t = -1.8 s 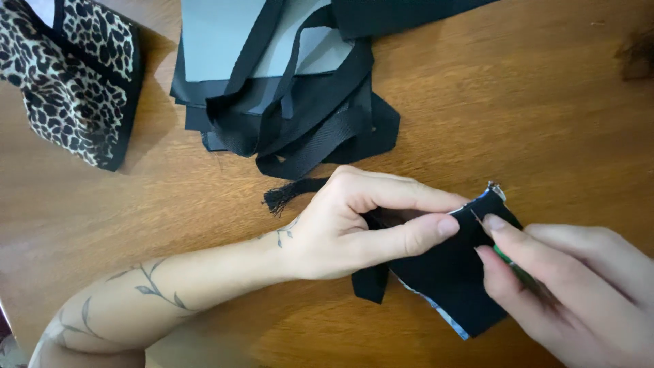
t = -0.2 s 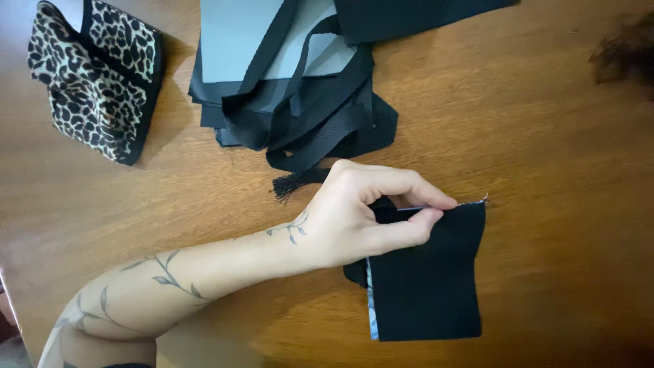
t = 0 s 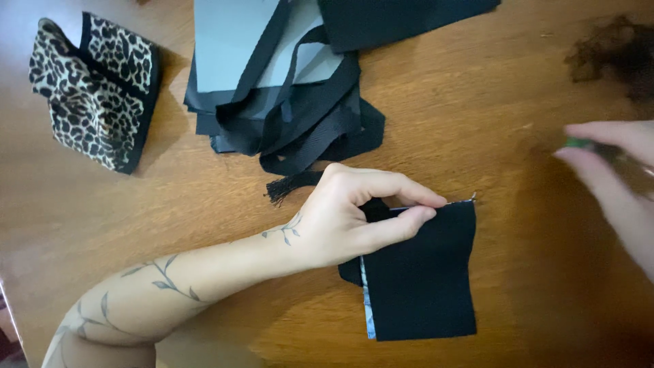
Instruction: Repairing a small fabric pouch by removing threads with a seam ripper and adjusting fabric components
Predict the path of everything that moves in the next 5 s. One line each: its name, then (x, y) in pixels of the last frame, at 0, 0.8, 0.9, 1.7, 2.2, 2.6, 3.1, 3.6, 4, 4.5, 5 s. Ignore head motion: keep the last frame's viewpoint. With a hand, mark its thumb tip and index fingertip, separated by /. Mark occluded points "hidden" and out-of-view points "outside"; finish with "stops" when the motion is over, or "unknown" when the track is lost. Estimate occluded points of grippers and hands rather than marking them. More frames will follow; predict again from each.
black and blue floral fabric pouch with strap: (419, 273) (420, 293) (419, 303) (428, 293) (419, 304) (415, 292) (420, 292) (413, 310) (396, 279) (410, 303) (413, 309)
green seam ripper: (591, 146) (593, 167) stops
left hand: (429, 217)/(440, 206) (431, 238)/(448, 226) (430, 245)/(452, 239) (432, 234)/(447, 224) (433, 251)/(449, 243) (422, 235)/(438, 230) (427, 231)/(439, 228) (426, 251)/(442, 248) (390, 203)/(400, 209) (418, 235)/(434, 228) (420, 238)/(435, 233)
right hand: (556, 156)/(563, 132) (580, 212)/(564, 238) (579, 211)/(564, 245) (478, 217)/(470, 210) (533, 218)/(530, 233) (470, 228)/(463, 216) (516, 209)/(562, 243) (463, 238)/(535, 275) (549, 204)/(609, 237) outside outside

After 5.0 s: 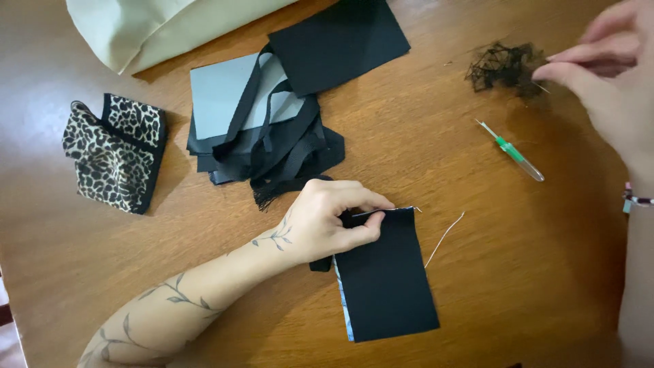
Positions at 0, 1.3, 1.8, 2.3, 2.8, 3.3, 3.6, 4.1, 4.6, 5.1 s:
black and blue floral fabric pouch with strap: (385, 273) (380, 269) (378, 271) (388, 278) (427, 301) (395, 314) (366, 266) (384, 290) (359, 215) (386, 240)
left hand: (382, 215)/(391, 209) (377, 210)/(387, 204) (377, 213)/(387, 207) (388, 226)/(396, 218) (347, 299)/(362, 281) (334, 306)/(337, 296) (296, 265)/(288, 258) (357, 337)/(338, 271) (284, 250)/(291, 239) (306, 307)/(317, 271)

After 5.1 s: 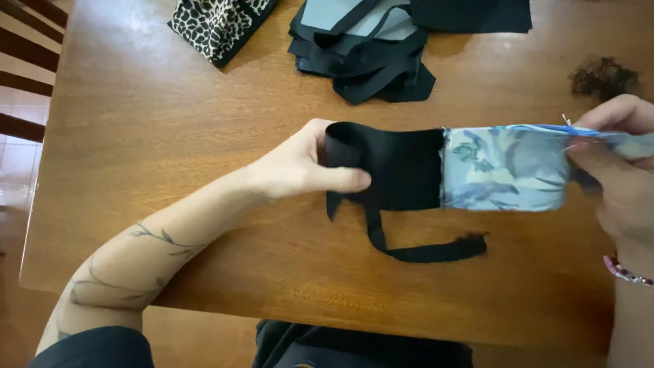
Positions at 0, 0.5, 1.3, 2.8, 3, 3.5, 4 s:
black and blue floral fabric pouch with strap: (455, 169) (424, 209) (363, 273) (368, 227) (370, 230) (374, 234) (375, 239)
green seam ripper: (584, 153) (584, 153) (584, 153) (584, 153) (566, 150) hidden hidden
left hand: (368, 182)/(385, 162) (405, 238)/(425, 224) (377, 233)/(416, 170) (385, 176)/(387, 165) (383, 182)/(388, 165) (382, 179)/(393, 145) (379, 179)/(390, 155)
right hand: (564, 139)/(577, 137) (483, 154)/(516, 119) (452, 305)/(410, 302) (546, 151)/(593, 112) (556, 154)/(571, 129) (427, 196)/(424, 178) (518, 170)/(522, 139)

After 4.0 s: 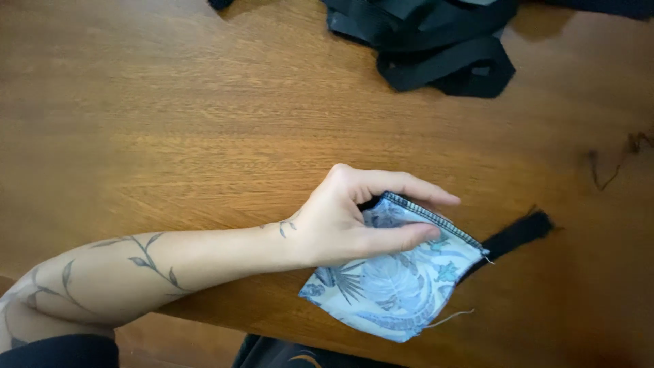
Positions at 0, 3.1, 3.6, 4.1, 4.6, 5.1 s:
black and blue floral fabric pouch with strap: (396, 269) (377, 236) (377, 236) (377, 236) (382, 249) (434, 261)
green seam ripper: hidden hidden hidden hidden (494, 238) (529, 210)
left hand: (433, 236)/(451, 201) outside outside (536, 168)/(512, 107) (422, 220)/(421, 184) (442, 223)/(451, 145)

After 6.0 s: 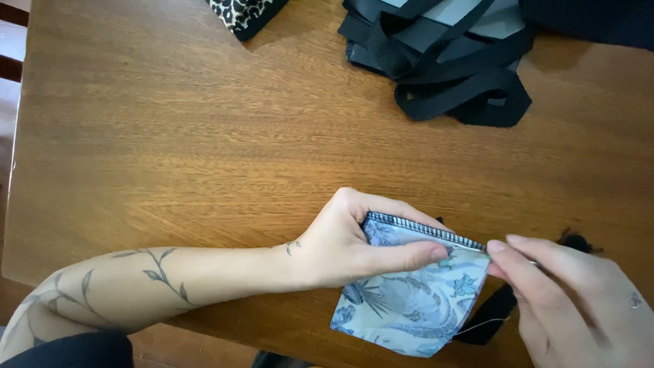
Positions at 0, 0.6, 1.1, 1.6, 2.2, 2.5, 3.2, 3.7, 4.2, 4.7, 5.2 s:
black and blue floral fabric pouch with strap: (411, 286) (411, 285) (410, 286) (409, 286) (412, 287) (413, 289) (414, 297) (409, 300) (406, 304) (406, 311) (405, 317)
green seam ripper: (495, 256) (499, 257) (496, 258) (489, 256) (488, 257) (483, 257) (503, 276) (466, 263) (456, 262) (451, 268) (466, 262)
left hand: (439, 258)/(449, 240) (437, 258)/(448, 240) (437, 257)/(448, 241) (439, 259)/(449, 242) (440, 259)/(451, 243) (440, 259)/(450, 244) (442, 267)/(453, 252) (439, 271)/(448, 255) (435, 272)/(447, 258) (433, 280)/(447, 263) (433, 282)/(444, 269)
right hand: (501, 263)/(493, 239) (528, 254)/(505, 239) (535, 252)/(502, 240) (521, 247)/(491, 238) (514, 254)/(492, 238) (518, 249)/(486, 238) (497, 283)/(503, 246) (485, 270)/(479, 252) (472, 266)/(469, 251) (460, 270)/(465, 255) (448, 269)/(454, 251)

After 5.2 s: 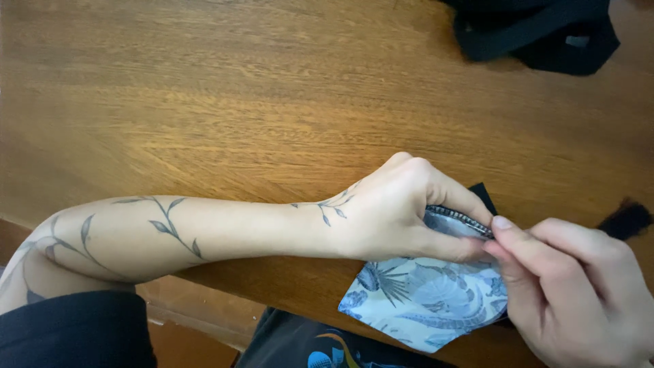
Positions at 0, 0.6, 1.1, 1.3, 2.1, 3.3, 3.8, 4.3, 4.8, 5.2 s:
black and blue floral fabric pouch with strap: (433, 284) (464, 259) (461, 259) (461, 261) (454, 271) (467, 279) (467, 278) (478, 275) (476, 280) (459, 289)
green seam ripper: (515, 230) (538, 224) (535, 226) (529, 226) (515, 229) (565, 260) (581, 237) (573, 248) (565, 258) (560, 265)
left hand: (485, 250)/(495, 237) (502, 221)/(503, 235) (499, 224)/(495, 241) (497, 226)/(491, 244) (500, 241)/(486, 257) (493, 256)/(517, 235) (492, 256)/(507, 239) (500, 258)/(516, 240) (503, 260)/(512, 247) (490, 269)/(472, 242)
right hand: (495, 237)/(505, 217) (545, 226)/(554, 206) (539, 232)/(551, 211) (536, 233)/(547, 210) (521, 234)/(531, 212) (521, 247)/(525, 231) (563, 226)/(543, 248) unknown

